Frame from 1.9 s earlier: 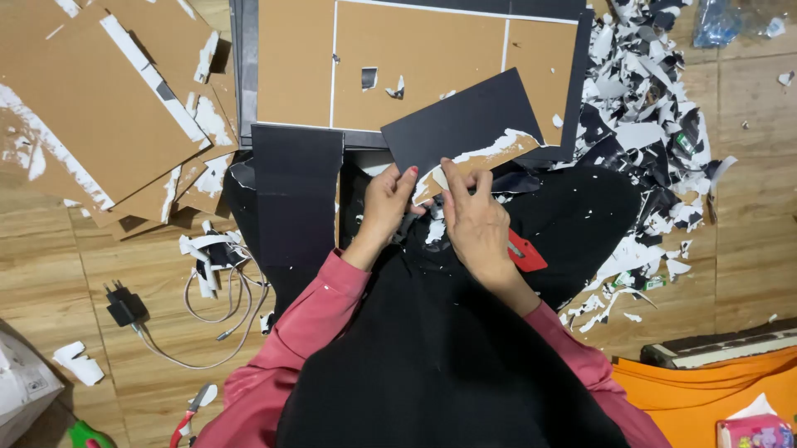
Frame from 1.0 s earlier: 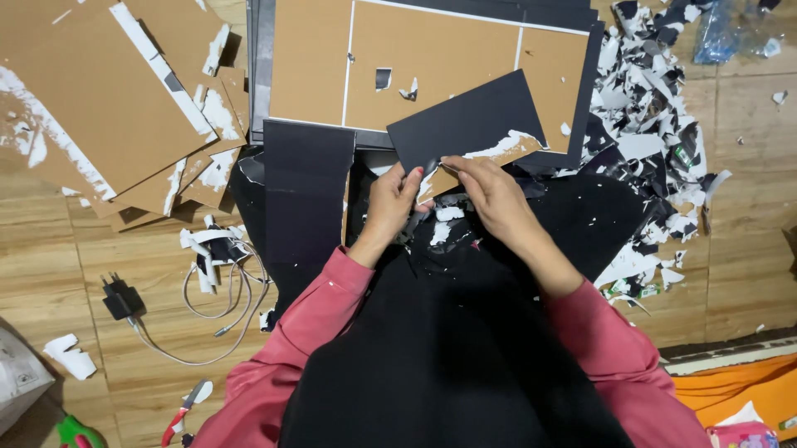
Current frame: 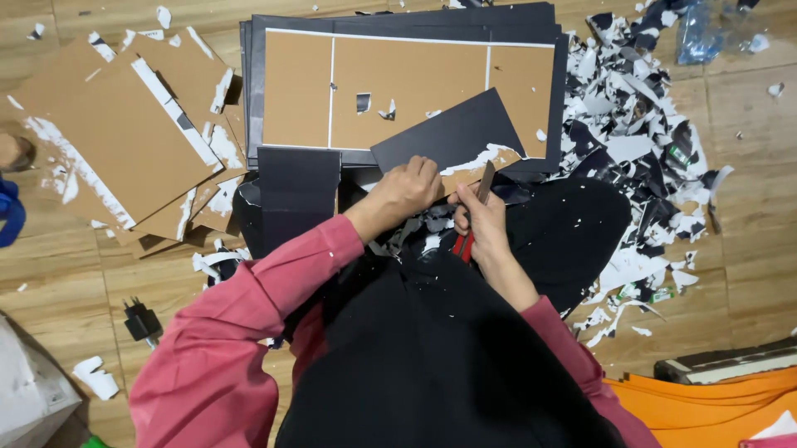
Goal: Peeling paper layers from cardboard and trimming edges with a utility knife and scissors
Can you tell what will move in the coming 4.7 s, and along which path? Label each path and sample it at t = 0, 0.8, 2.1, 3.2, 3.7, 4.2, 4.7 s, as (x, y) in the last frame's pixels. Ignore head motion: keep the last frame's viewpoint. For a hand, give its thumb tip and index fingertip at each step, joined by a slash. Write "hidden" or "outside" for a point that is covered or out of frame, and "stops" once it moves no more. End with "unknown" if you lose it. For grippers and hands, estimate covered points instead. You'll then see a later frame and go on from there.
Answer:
small cardboard panel with black paper covering: (448, 146) (459, 138) (433, 164) (435, 176) (441, 182) (438, 180) (444, 195)
red utility knife: (473, 218) (471, 213) (469, 240) (470, 235) (481, 255) (482, 244) hidden
left hand: (431, 170)/(424, 183) (376, 149)/(370, 157) (402, 184)/(403, 205) (416, 207)/(419, 222) (413, 209)/(412, 233) (414, 218)/(420, 242) (416, 231)/(418, 257)
right hand: (460, 184)/(459, 194) (465, 172)/(461, 187) (461, 232)/(460, 205) (452, 226)/(444, 191) (451, 244)/(442, 208) (438, 222)/(423, 190) (556, 157)/(562, 115)

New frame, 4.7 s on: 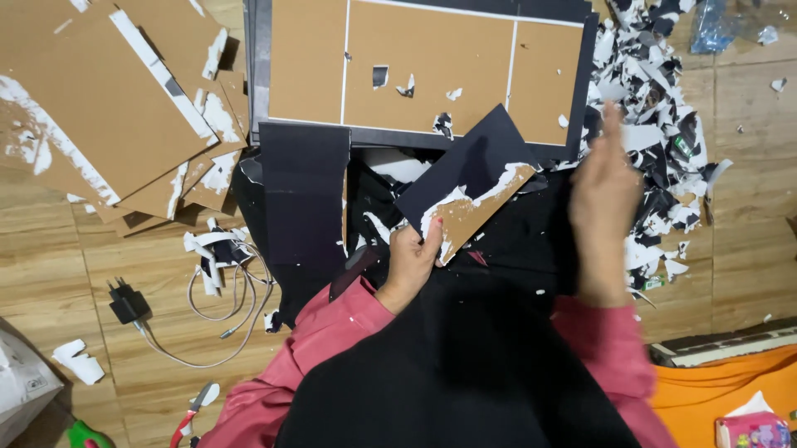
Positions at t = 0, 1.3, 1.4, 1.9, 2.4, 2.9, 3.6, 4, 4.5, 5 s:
small cardboard panel with black paper covering: (468, 184) (466, 203) (465, 204) (469, 215) (472, 217) (485, 189) (449, 132) (441, 158) (433, 169) (443, 164)
red utility knife: hidden (486, 217) (480, 213) (499, 203) (495, 224) (493, 201) (517, 214) (494, 236) (484, 233) (492, 224)
left hand: (437, 221)/(438, 247) (416, 214)/(412, 245) (420, 219)/(414, 248) (432, 220)/(427, 254) (422, 215)/(414, 248) (442, 209)/(433, 239) (421, 208)/(423, 218) (426, 213)/(428, 224) (419, 222)/(418, 238) (419, 221)/(419, 235)
right hand: (598, 151)/(609, 106) (441, 218)/(439, 198) (438, 213)/(440, 199) (461, 199)/(465, 189) (457, 220)/(451, 198) (461, 188)/(468, 177) (492, 195)/(493, 172) (455, 225)/(446, 188) (448, 226)/(435, 191) (471, 204)/(460, 170)

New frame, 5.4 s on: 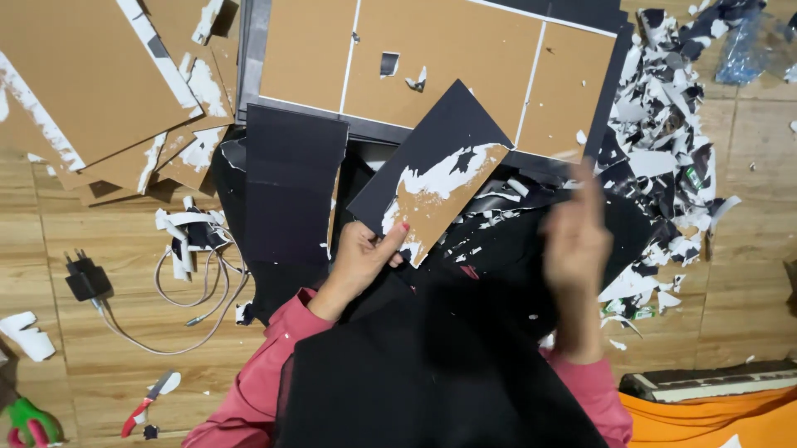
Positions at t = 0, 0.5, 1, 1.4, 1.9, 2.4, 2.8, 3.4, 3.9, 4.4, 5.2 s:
small cardboard panel with black paper covering: (432, 173) (437, 189) (429, 195) (434, 199) (418, 191) (399, 213) (391, 215) (343, 161) (330, 161) (400, 164) (387, 169)
red utility knife: (493, 251) (494, 261) (592, 233) (483, 263) (577, 245) (524, 249) (522, 258) (462, 269) (584, 229) (498, 240) (489, 230)
left hand: (403, 228)/(403, 242) (405, 236)/(405, 249) (396, 239)/(395, 253) (399, 243)/(398, 254) (377, 232)/(377, 244) (350, 205)/(342, 225) (249, 224)/(335, 134) (412, 242)/(390, 134) (350, 215)/(377, 128) (426, 210)/(416, 183) (403, 189)/(404, 182)
right hand: (567, 206)/(585, 160) (464, 249)/(452, 212) (599, 204)/(614, 166) (451, 245)/(437, 212) (614, 204)/(622, 171) (489, 242)/(505, 243) (496, 236)/(497, 244) (431, 254)/(434, 259) (571, 191)/(570, 199) (477, 218)/(473, 214) (484, 214)/(481, 176)

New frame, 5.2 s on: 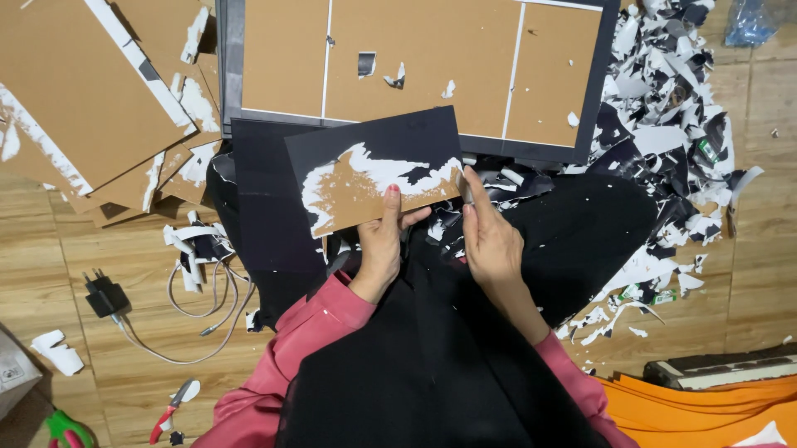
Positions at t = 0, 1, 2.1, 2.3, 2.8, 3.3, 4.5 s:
small cardboard panel with black paper covering: (376, 171) (383, 153) (434, 163) (436, 172) (405, 145) (401, 136) (395, 232)
red utility knife: (479, 224) (496, 242) (528, 256) (547, 251) (506, 263) (499, 236) (520, 250)
left hand: (393, 188)/(395, 181) (397, 195)/(402, 189) (418, 190)/(424, 188) (402, 179)/(438, 183) (405, 156)/(403, 154) (404, 171)/(405, 168) (417, 190)/(422, 170)
right hand: (473, 208)/(468, 170) (509, 204)/(498, 164) (500, 229)/(506, 228) (517, 221)/(519, 208) (464, 254)/(479, 203) (469, 221)/(471, 215) (476, 252)/(481, 242)

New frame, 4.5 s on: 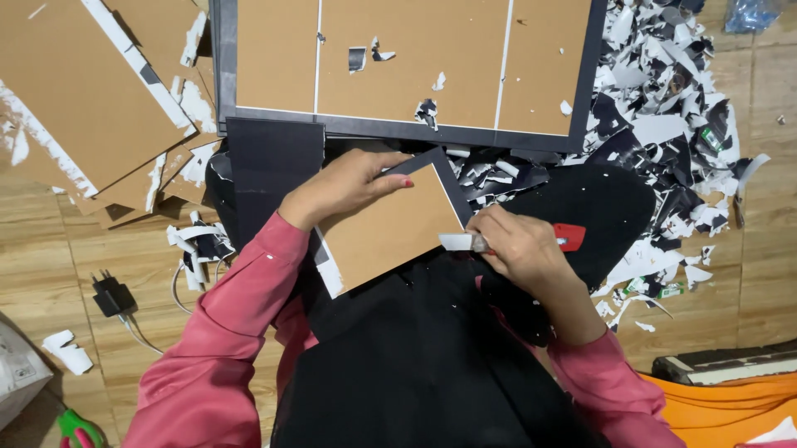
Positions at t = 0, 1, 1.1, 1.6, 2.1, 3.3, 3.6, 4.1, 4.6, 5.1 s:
small cardboard panel with black paper covering: (389, 224) (395, 121) (396, 109) stops
red utility knife: (513, 239) (502, 213) (503, 226) (506, 224) (506, 212) (612, 172) (502, 199) (490, 190) (500, 199) (524, 211)
left hand: (409, 181)/(415, 162) (441, 87)/(428, 73) (432, 80)/(432, 58) (431, 69)/(425, 61) (425, 68)/(420, 59) stops
right hand: (469, 241)/(475, 232) (475, 188)/(473, 161) (491, 187)/(492, 158) (472, 199)/(468, 160) (471, 195)/(461, 155) (620, 125)/(642, 88) (485, 191)/(481, 148) (472, 173)/(466, 132) (487, 195)/(478, 153) (489, 190)/(474, 153)

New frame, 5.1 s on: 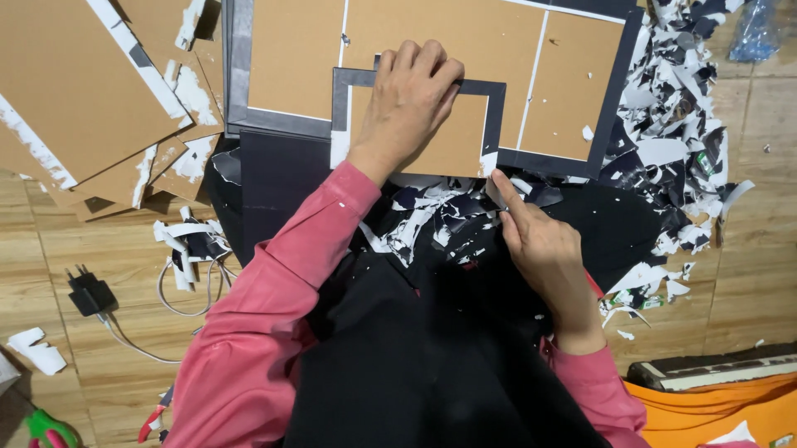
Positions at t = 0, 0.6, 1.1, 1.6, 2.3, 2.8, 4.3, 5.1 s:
red utility knife: (543, 239) (538, 237) (528, 231) (531, 230) (549, 233) (537, 229) (535, 245) (535, 247)
left hand: (452, 81)/(450, 75) (452, 81)/(450, 75) (452, 80)/(448, 76) (453, 80)/(449, 76) (450, 80)/(446, 75) (450, 82)/(447, 74) (459, 88)/(456, 83) (458, 133)/(456, 89)
right hand: (508, 213)/(498, 176) (499, 210)/(496, 172) (511, 206)/(500, 169) (509, 212)/(517, 161) (506, 206)/(502, 162) (499, 197)/(495, 160) (490, 202)/(485, 159) (490, 208)/(484, 163)

